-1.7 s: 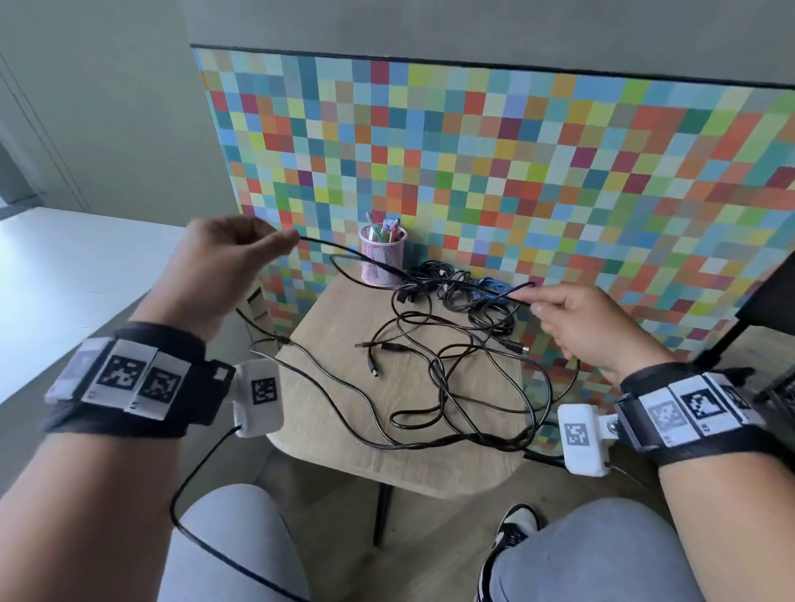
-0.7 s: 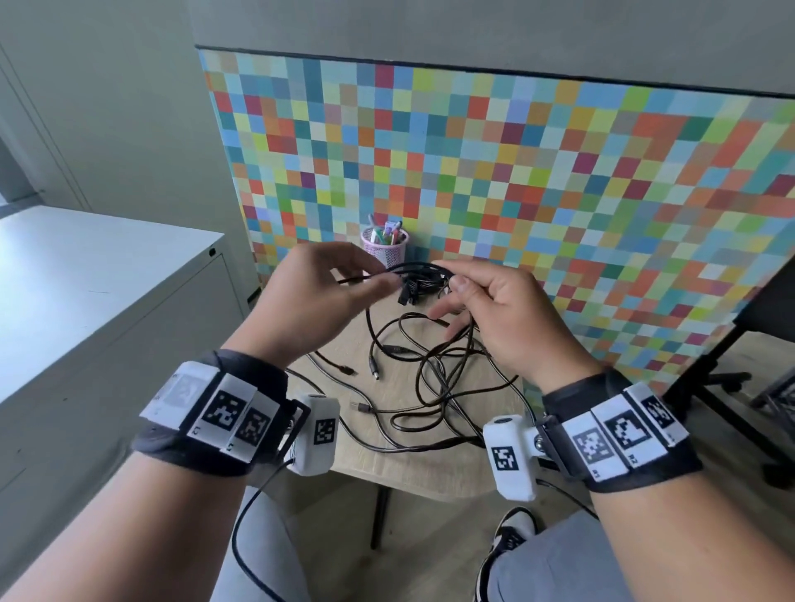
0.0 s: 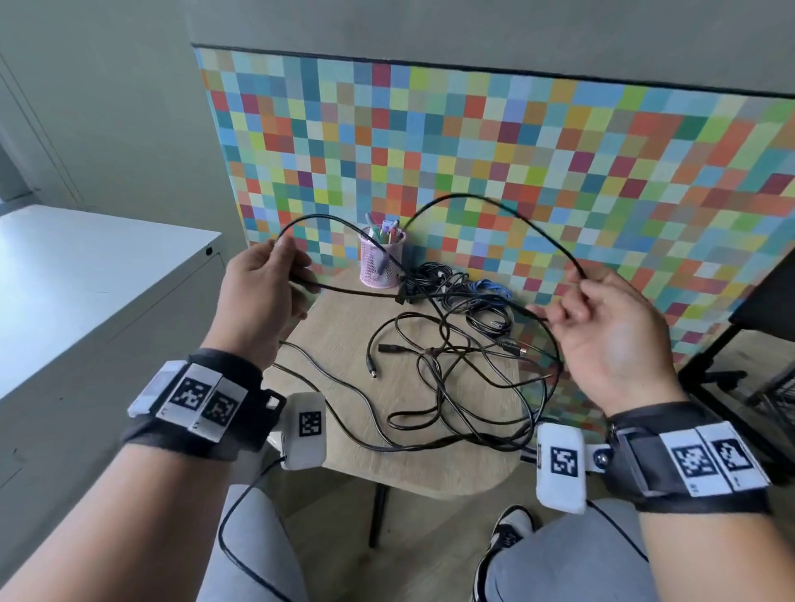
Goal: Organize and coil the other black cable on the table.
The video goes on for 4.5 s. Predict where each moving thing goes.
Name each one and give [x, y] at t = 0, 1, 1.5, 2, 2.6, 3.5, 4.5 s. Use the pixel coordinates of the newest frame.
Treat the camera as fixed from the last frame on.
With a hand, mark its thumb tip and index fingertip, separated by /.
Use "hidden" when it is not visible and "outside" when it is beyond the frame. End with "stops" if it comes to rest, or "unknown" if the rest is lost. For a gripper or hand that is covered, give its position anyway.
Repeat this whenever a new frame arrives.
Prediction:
long black USB cable: [441, 329] [428, 345] [430, 366] [457, 374] [428, 332] [427, 347] [430, 349]
left hand: [283, 237]/[305, 265] [208, 229]/[242, 211] [372, 333]/[379, 316] [463, 364]/[446, 377] [340, 230]/[348, 248] [382, 285]/[389, 302] [414, 289]/[395, 308]
right hand: [573, 285]/[568, 278] [542, 365]/[550, 368] [482, 362]/[482, 364] [482, 368]/[485, 362] [503, 369]/[486, 375] [495, 325]/[490, 324] [474, 313]/[472, 308]

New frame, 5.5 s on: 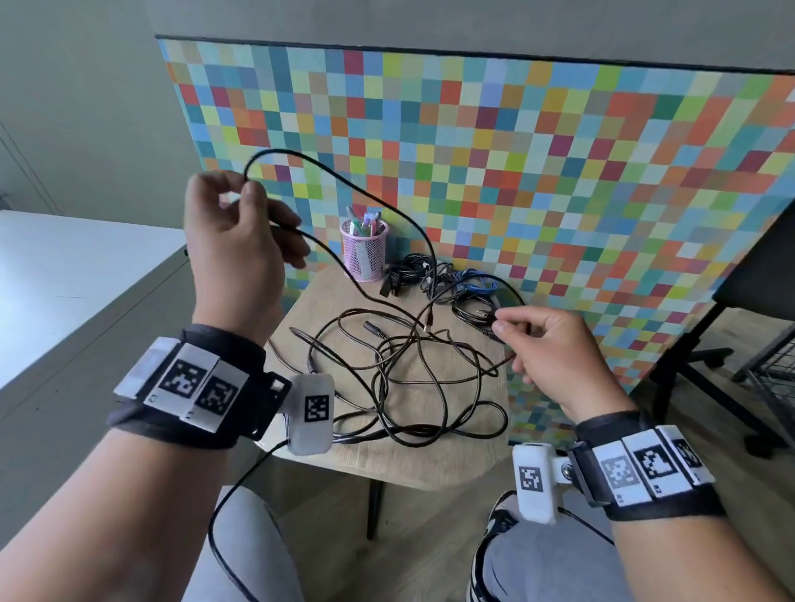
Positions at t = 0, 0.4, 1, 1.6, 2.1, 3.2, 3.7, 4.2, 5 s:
long black USB cable: [412, 329] [398, 327] [400, 357] [433, 352] [430, 355] [451, 328] [451, 338] [445, 342] [458, 360]
left hand: [244, 188]/[246, 191] [223, 186]/[218, 170] [310, 286]/[335, 289] [422, 372]/[430, 346] [415, 381]/[405, 338] [392, 361]/[407, 352] [448, 285]/[449, 310] [455, 225]/[460, 143] [454, 343]/[449, 367]
right hand: [499, 320]/[495, 311] [513, 337]/[505, 342] [472, 356]/[459, 341] [492, 291]/[483, 291] [514, 289]/[519, 314] [583, 178]/[533, 157] [572, 193]/[522, 189] [456, 285]/[455, 307] [517, 314]/[501, 335]

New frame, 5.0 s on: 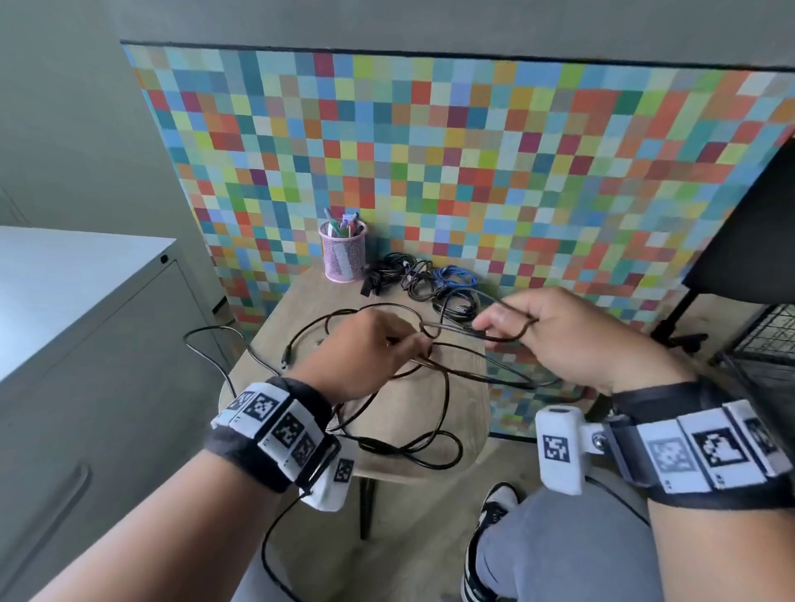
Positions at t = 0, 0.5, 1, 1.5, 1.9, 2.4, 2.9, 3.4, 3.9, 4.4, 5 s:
long black USB cable: [435, 354] [437, 364] [446, 371] [457, 341] [464, 362] [460, 366] [480, 361] [447, 348] [450, 366] [439, 361] [435, 381]
left hand: [431, 337]/[427, 361] [409, 378]/[410, 367] [395, 354]/[404, 351] [402, 318]/[372, 347] [434, 367]/[437, 370] [448, 369]/[448, 387] [451, 388]/[494, 379] [433, 329]/[437, 296] [466, 349]/[468, 296] [434, 323]/[438, 290] [424, 336]/[444, 269]
right hand: [489, 307]/[475, 328] [503, 300]/[507, 300] [532, 257]/[512, 262] [574, 253]/[556, 243] [560, 263]/[549, 250] [524, 295]/[495, 289] [531, 272]/[505, 253] [521, 310]/[484, 322] [462, 330]/[452, 332] [467, 326]/[479, 286] [417, 359]/[445, 344]

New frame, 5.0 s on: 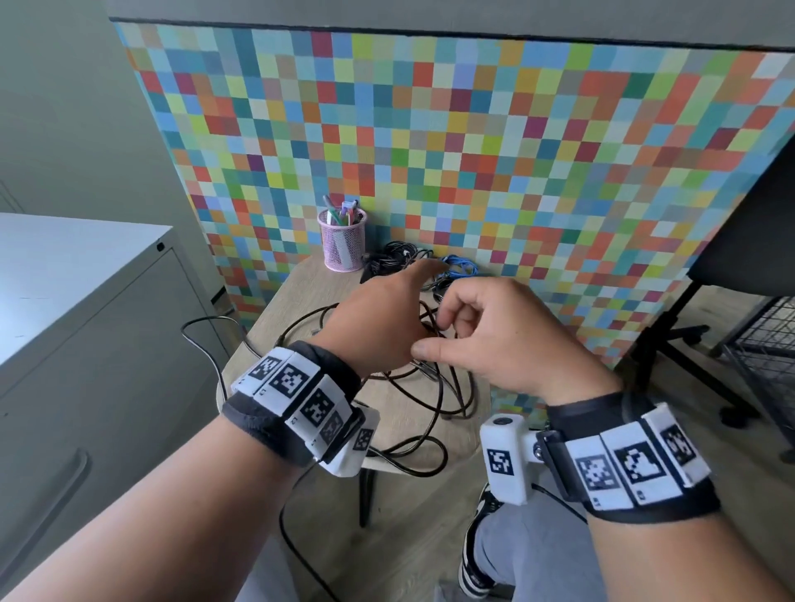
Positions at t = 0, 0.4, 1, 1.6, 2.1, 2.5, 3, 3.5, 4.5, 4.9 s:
long black USB cable: [435, 372] [391, 340] [385, 357] [416, 354] [391, 343] [386, 351] [368, 319] [360, 287] [323, 211] [420, 332]
left hand: [424, 326]/[446, 257] [341, 228]/[340, 265] [321, 315]/[313, 317] [393, 332]/[388, 334] [340, 257]/[340, 262] [342, 350]/[341, 333] [340, 181]/[358, 198] [346, 220]/[366, 224] [229, 129]/[249, 184] [382, 303]/[380, 280]
right hand: [417, 349]/[446, 335] [489, 293]/[478, 306] [531, 263]/[521, 292] [510, 311]/[510, 310] [508, 316]/[512, 325] [505, 322]/[510, 332] [430, 311]/[427, 288] [440, 206]/[422, 230] [535, 248]/[527, 290] [557, 205]/[551, 135]

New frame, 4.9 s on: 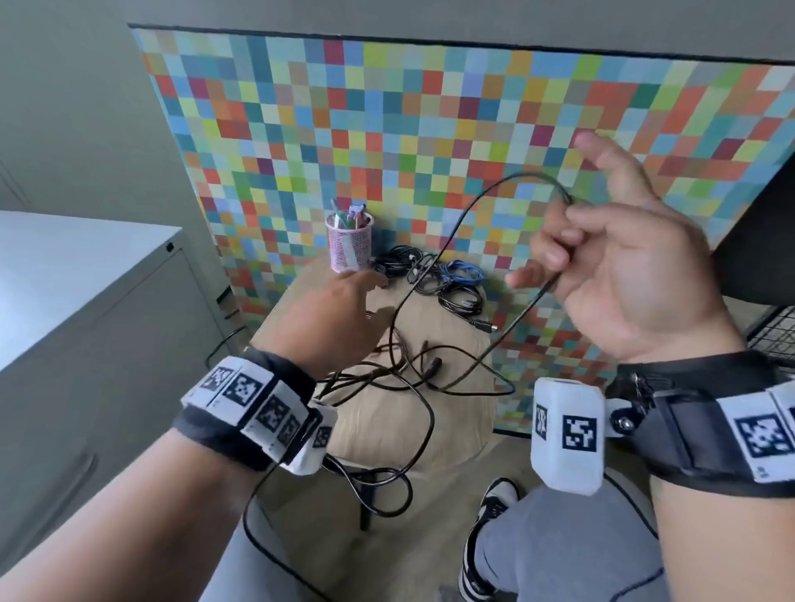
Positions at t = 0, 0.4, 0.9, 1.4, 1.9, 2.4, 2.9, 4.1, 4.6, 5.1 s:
long black USB cable: [429, 335] [448, 339] [405, 345] [392, 345] [401, 364] [411, 383] [394, 344] [387, 382] [405, 356] [411, 388]
left hand: [389, 306]/[387, 283] [473, 307]/[486, 293] [413, 273]/[407, 310] [316, 241]/[346, 270] [400, 289]/[425, 274] [428, 308]/[455, 308] [368, 265]/[380, 298] [384, 260]/[400, 290] [404, 306]/[397, 357] [428, 294]/[427, 321]
right hand: [566, 212]/[561, 144] [521, 159]/[502, 109] [432, 274]/[410, 287] [494, 276]/[471, 268] [407, 364]/[416, 380] [400, 372]/[396, 388] [449, 308]/[434, 298] [378, 357]/[372, 364] [464, 299]/[457, 296] [394, 370]/[397, 393]

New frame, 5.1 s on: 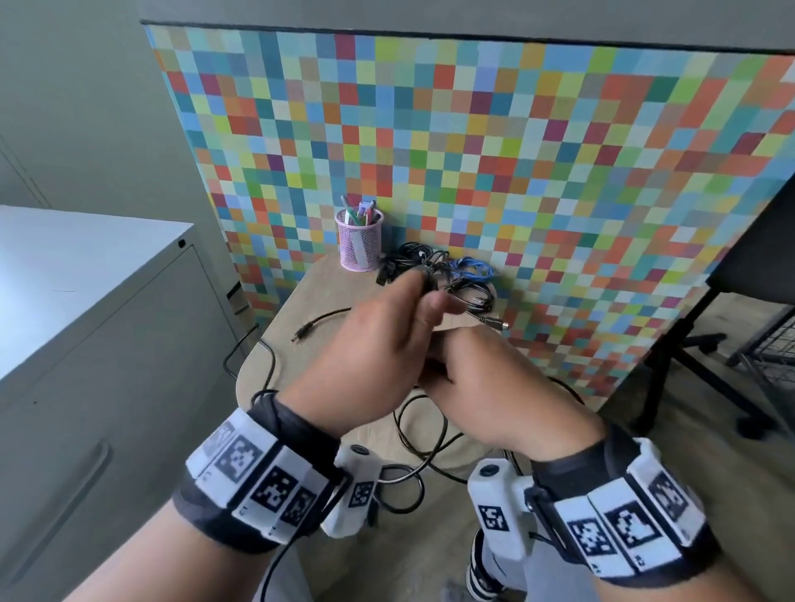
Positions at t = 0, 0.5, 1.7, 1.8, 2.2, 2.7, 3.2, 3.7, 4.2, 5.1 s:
long black USB cable: [425, 385] [426, 378] [437, 371] [439, 364] [401, 334] [377, 312] [423, 363] [417, 346] [423, 350] [431, 386]
left hand: [443, 290]/[440, 317] [442, 324]/[419, 372] [438, 309]/[414, 344] [436, 301]/[420, 339] [380, 252]/[383, 295] [336, 228]/[354, 260] [434, 320]/[419, 343] [418, 306]/[438, 351] [402, 299]/[405, 343] [435, 344]/[410, 382]
right hand: [407, 367]/[410, 389] [434, 361]/[442, 365] [476, 238]/[460, 227] [462, 247]/[449, 233] [455, 290]/[445, 315] [461, 312]/[440, 327] [422, 371]/[429, 390] [450, 320]/[427, 321] [433, 318]/[431, 336] [434, 369]/[458, 376]

